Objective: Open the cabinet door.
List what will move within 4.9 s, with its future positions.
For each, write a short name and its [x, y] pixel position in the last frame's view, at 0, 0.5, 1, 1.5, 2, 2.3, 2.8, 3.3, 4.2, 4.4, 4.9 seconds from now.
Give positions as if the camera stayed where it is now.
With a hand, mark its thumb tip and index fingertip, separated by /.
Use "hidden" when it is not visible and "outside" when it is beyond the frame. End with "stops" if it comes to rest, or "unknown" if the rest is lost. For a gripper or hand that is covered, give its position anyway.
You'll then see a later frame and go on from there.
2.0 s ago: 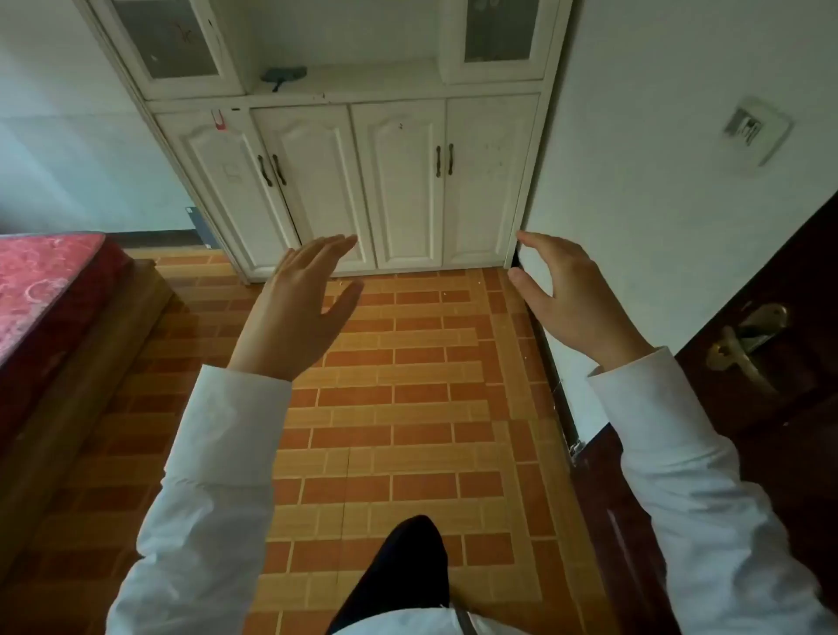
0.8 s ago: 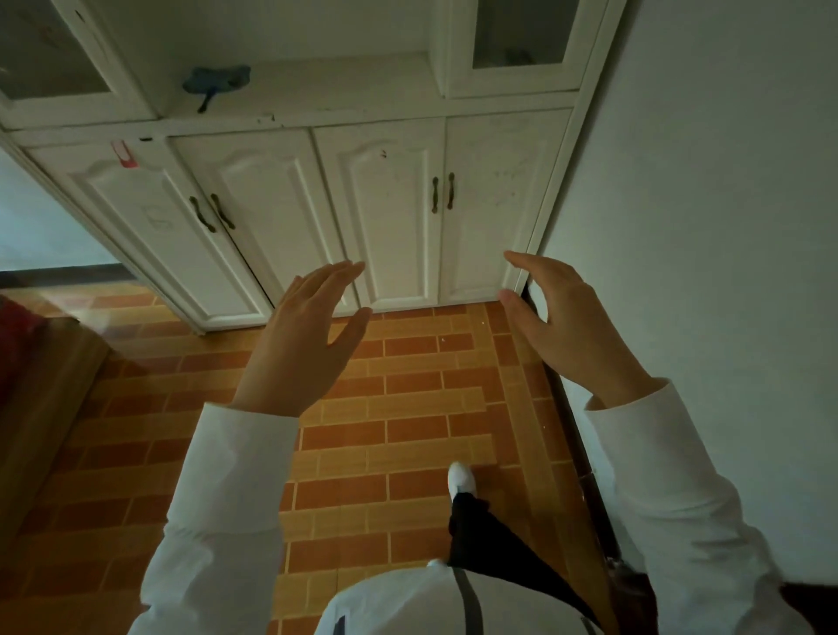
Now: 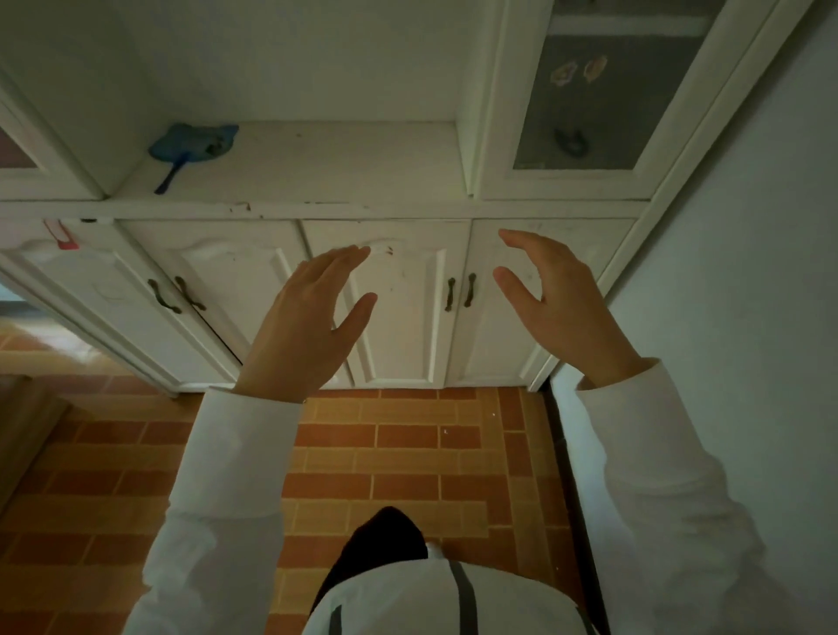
white glass-paned cabinet door: [605, 85] [605, 85] [605, 85] [605, 85] [605, 85] outside outside outside outside outside outside
left hand: [372, 294]/[365, 247] [373, 168]/[375, 135] [405, 104]/[412, 73] outside outside outside outside outside outside outside outside
right hand: [499, 269]/[504, 232] [457, 165]/[466, 142] [472, 101]/[487, 81] outside outside outside outside outside outside outside outside

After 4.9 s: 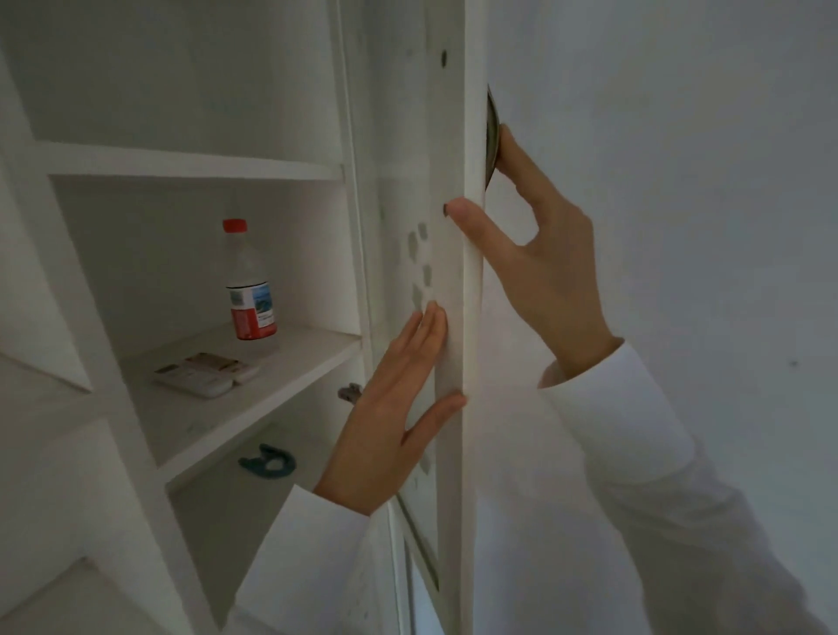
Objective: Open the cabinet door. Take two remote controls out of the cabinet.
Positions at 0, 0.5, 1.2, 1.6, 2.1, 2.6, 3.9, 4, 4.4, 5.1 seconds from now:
white glass-paned cabinet door: [422, 268] [457, 258] [462, 247] [451, 248] [447, 247] [411, 318] stops
white remote with display screen: [191, 380] [191, 380] [191, 380] [191, 380] [191, 380] [191, 380] [186, 376] [186, 376] [194, 375] [228, 393]
white remote with many buttons: [223, 367] [223, 367] [223, 367] [223, 367] [223, 367] [223, 367] [216, 364] [216, 363] [224, 359] [262, 370]
left hand: [463, 391]/[438, 308] [501, 362]/[504, 305] [561, 325]/[561, 280] [565, 327]/[562, 280] [556, 325]/[552, 280] [447, 339]/[428, 300] [202, 365]/[170, 394] [202, 365]/[172, 396] [211, 363]/[184, 381] [256, 397]/[245, 411]
right hand: [460, 196]/[508, 128] [553, 191]/[584, 135] [604, 191]/[626, 144] [602, 194]/[620, 150] [599, 205]/[617, 156] [480, 269]/[471, 237] [219, 357]/[249, 370] [219, 359]/[249, 367] [225, 350]/[244, 357] [277, 374]/[274, 383]

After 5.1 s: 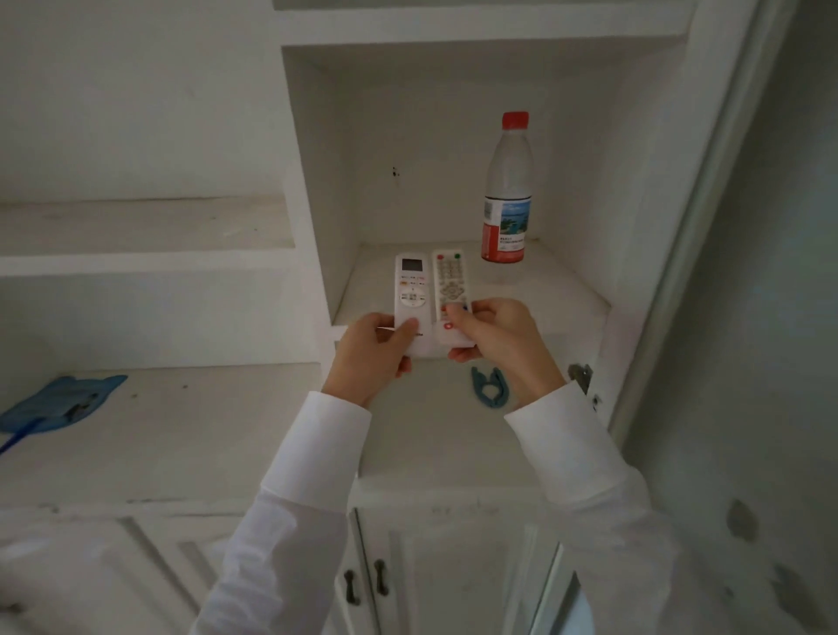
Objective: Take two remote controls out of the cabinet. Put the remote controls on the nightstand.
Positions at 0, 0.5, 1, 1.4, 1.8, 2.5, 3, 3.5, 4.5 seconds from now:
white remote with display screen: [414, 302] [329, 440] [152, 626] outside outside hidden hidden hidden hidden
white remote with many buttons: [453, 297] [396, 414] [253, 568] outside outside hidden hidden hidden hidden
left hand: [411, 318]/[405, 325] [332, 459]/[329, 462] outside outside outside unknown
right hand: [446, 306]/[451, 315] [393, 429]/[405, 424] [249, 593]/[278, 566] outside outside unknown

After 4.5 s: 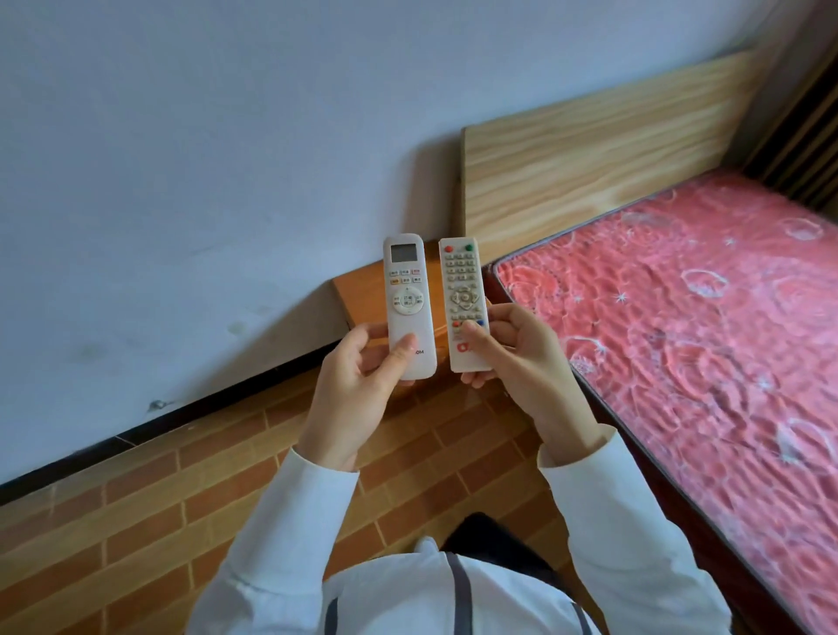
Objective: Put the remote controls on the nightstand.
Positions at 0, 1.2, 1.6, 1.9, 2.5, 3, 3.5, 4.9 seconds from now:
white remote with display screen: [409, 305] [386, 196] [373, 253] [369, 282] [374, 298] stops
white remote with many buttons: [463, 304] [404, 183] [385, 238] [384, 269] [383, 290] stops
left hand: [416, 336]/[405, 325] [394, 206]/[383, 214] [381, 262]/[371, 269] [376, 291]/[368, 297] [380, 307]/[372, 311] [381, 310]/[371, 312] [378, 312]/[370, 314] [327, 244]/[318, 235]
right hand: [464, 322]/[471, 319] [406, 201]/[409, 204] [388, 254]/[392, 255] [388, 284]/[392, 283] [388, 307]/[392, 303] [388, 306]/[397, 305] [390, 307]/[399, 304] [397, 202]/[391, 187]

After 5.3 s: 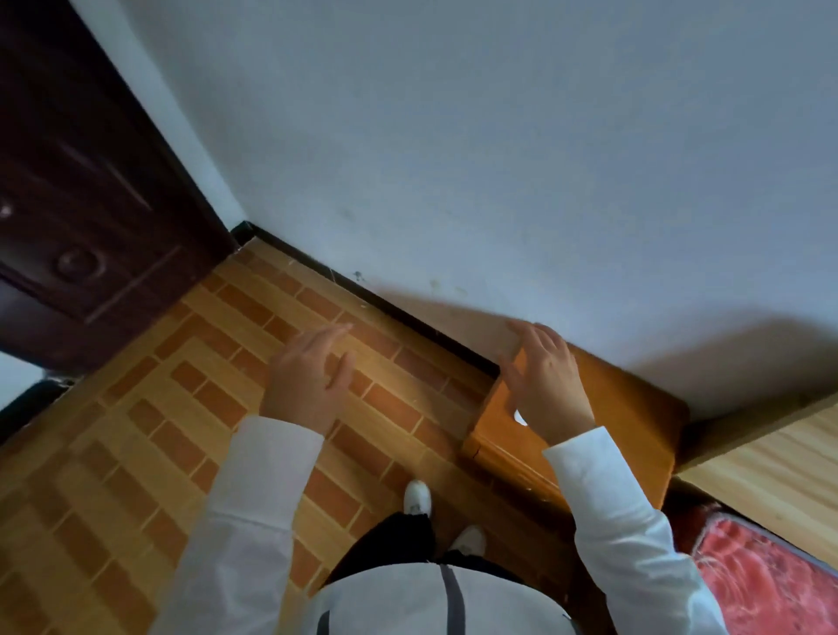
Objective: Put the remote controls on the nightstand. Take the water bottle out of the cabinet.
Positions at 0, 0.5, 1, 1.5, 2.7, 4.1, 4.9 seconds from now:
left hand: [350, 352]/[350, 325] [66, 418]/[65, 394] outside outside outside unknown
right hand: [503, 349]/[510, 318] [231, 321]/[233, 295] outside outside outside unknown

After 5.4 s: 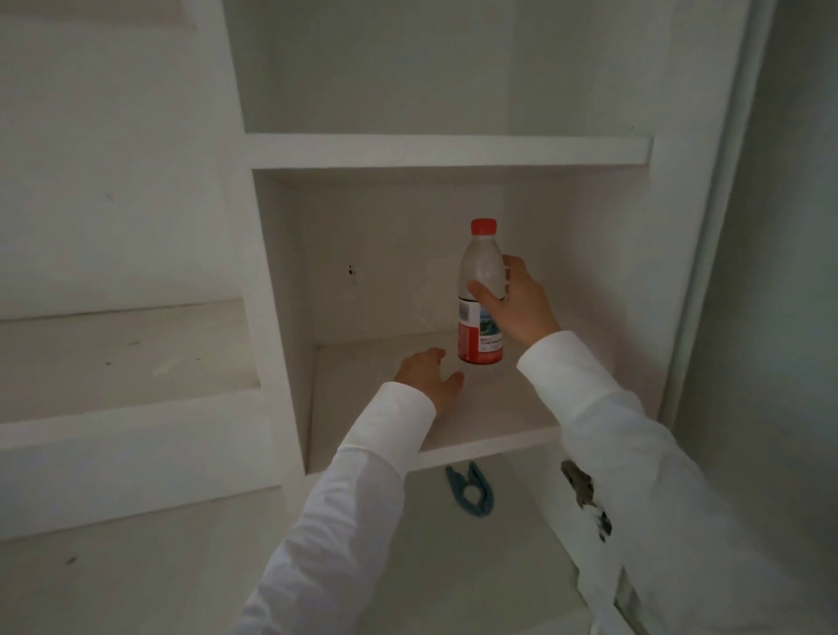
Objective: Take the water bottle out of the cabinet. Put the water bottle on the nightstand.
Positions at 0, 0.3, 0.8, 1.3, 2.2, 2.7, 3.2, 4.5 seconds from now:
red-capped plastic water bottle: [482, 299] [487, 300] [484, 303] [485, 317] [420, 465] [409, 623] outside hidden
left hand: [460, 372]/[441, 349] [461, 372]/[440, 350] [455, 375]/[452, 375] [462, 417]/[461, 415] outside outside outside unknown
right hand: [471, 283]/[493, 262] [476, 283]/[495, 266] [480, 281]/[497, 264] [497, 297]/[502, 280] [422, 529]/[440, 465] outside outside unknown

